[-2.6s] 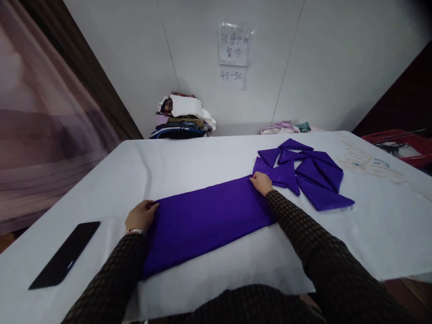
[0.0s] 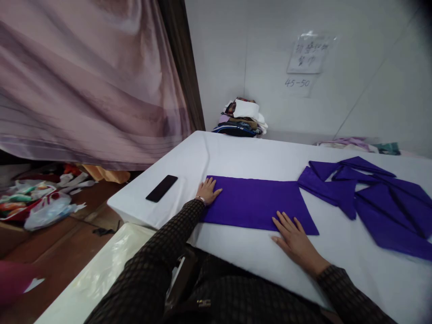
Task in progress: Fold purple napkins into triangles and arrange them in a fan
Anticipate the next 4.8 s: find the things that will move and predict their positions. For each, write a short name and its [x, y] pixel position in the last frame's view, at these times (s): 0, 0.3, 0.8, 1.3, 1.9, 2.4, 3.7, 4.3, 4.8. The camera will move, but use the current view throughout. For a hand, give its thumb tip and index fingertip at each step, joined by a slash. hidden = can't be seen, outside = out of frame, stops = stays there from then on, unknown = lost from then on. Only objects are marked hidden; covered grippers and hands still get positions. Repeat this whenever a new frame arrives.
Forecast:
purple cloth napkin: [255, 203] [255, 203] [255, 203] [255, 203] [255, 203] [255, 203] [255, 203] [249, 202] [259, 216]
left hand: [222, 189]/[217, 181] [226, 188]/[222, 179] [226, 189]/[222, 179] [226, 188]/[222, 179] [226, 189]/[222, 179] [246, 213]/[244, 198] [209, 224]/[208, 210] [212, 214]/[223, 206] [208, 206]/[218, 200]
right hand: [274, 237]/[271, 220] [255, 215]/[255, 198] [270, 190]/[274, 181] [275, 192]/[279, 184] [280, 212]/[283, 199] [255, 231]/[257, 210] [311, 238]/[308, 223] [315, 229]/[302, 219] [319, 273]/[305, 265]

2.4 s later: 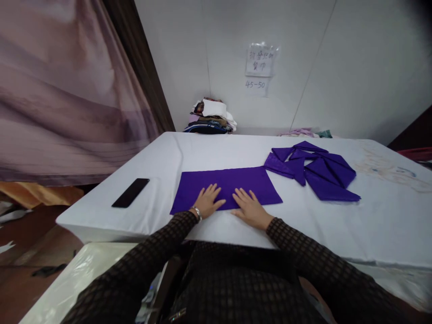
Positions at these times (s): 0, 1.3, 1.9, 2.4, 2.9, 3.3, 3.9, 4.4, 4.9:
purple cloth napkin: [225, 187] [225, 187] [223, 188] [232, 196] [232, 199] [226, 199] [219, 193] [207, 197] [207, 199]
left hand: [223, 199]/[220, 187] [188, 218]/[186, 205] [190, 208]/[200, 199] [185, 202]/[196, 194] [236, 232]/[241, 215] [264, 224]/[267, 223] [227, 198]/[232, 202] [182, 201]/[180, 196] [181, 206]/[175, 192]
right hand: [231, 212]/[232, 195] [277, 208]/[274, 197] [279, 200]/[269, 195] [283, 230]/[273, 227] [288, 228]/[276, 224] [277, 217]/[268, 209] [256, 174]/[252, 175] [207, 173]/[205, 173] [201, 172]/[198, 170]

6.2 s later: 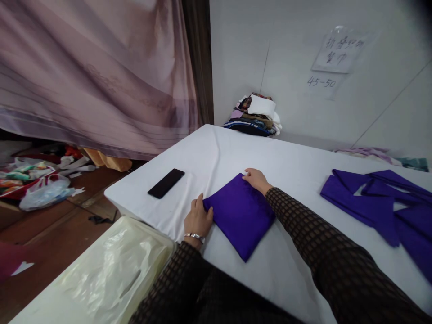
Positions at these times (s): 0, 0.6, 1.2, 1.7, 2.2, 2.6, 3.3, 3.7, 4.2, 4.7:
purple cloth napkin: [242, 212] [241, 211] [265, 199] [304, 208] [296, 233] stops
left hand: [210, 207]/[202, 194] [207, 206]/[205, 205] [233, 183]/[223, 181] [256, 218]/[269, 217] [256, 249]/[269, 247] [270, 236]/[271, 226] [273, 208]/[268, 194] [270, 203]/[264, 190] [267, 207]/[259, 191] [262, 205]/[257, 190]
right hand: [243, 177]/[244, 172] [251, 187]/[252, 187] [286, 178]/[293, 178] [343, 217]/[341, 210] [322, 256]/[306, 243] [296, 267]/[287, 236] [293, 204]/[297, 194] unknown

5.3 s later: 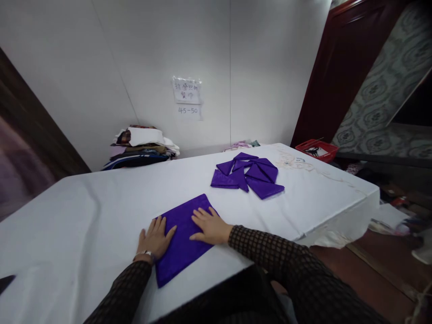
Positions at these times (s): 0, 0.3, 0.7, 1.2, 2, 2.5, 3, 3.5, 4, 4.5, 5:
right hand: [191, 238]/[192, 215] [211, 234]/[210, 215] [195, 245]/[193, 221] [219, 235]/[217, 218] [265, 194]/[265, 197] [261, 190]/[260, 193] [258, 198]/[258, 188] [270, 201]/[266, 194] [282, 206]/[272, 200] [279, 203]/[268, 196] [264, 184]/[261, 176]

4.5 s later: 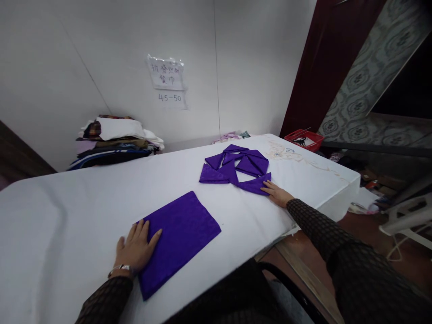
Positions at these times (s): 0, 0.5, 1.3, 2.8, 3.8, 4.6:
left hand: [157, 231]/[148, 222] [153, 236]/[149, 224] [151, 239]/[147, 226] [154, 234]/[148, 223] [159, 231]/[149, 221] [159, 232]/[148, 222]
right hand: [270, 196]/[259, 189] [255, 177]/[252, 170] [246, 172]/[241, 169] [244, 196]/[241, 186] [181, 230]/[182, 213] [182, 205]/[186, 194]

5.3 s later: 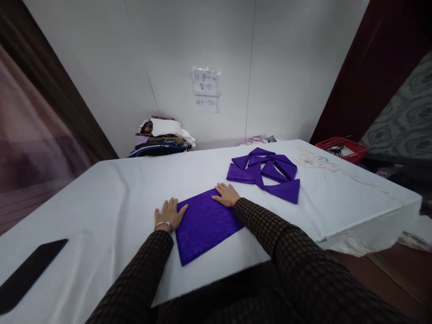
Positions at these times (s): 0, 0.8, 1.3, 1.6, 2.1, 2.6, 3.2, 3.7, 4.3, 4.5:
right hand: [212, 197]/[214, 188] [246, 182]/[244, 177] [244, 180]/[242, 179] [242, 178]/[240, 176] [241, 178]/[239, 176] [202, 224]/[201, 207] [200, 213]/[200, 200] [212, 201]/[214, 189] [214, 200]/[215, 190] [218, 198]/[218, 189]

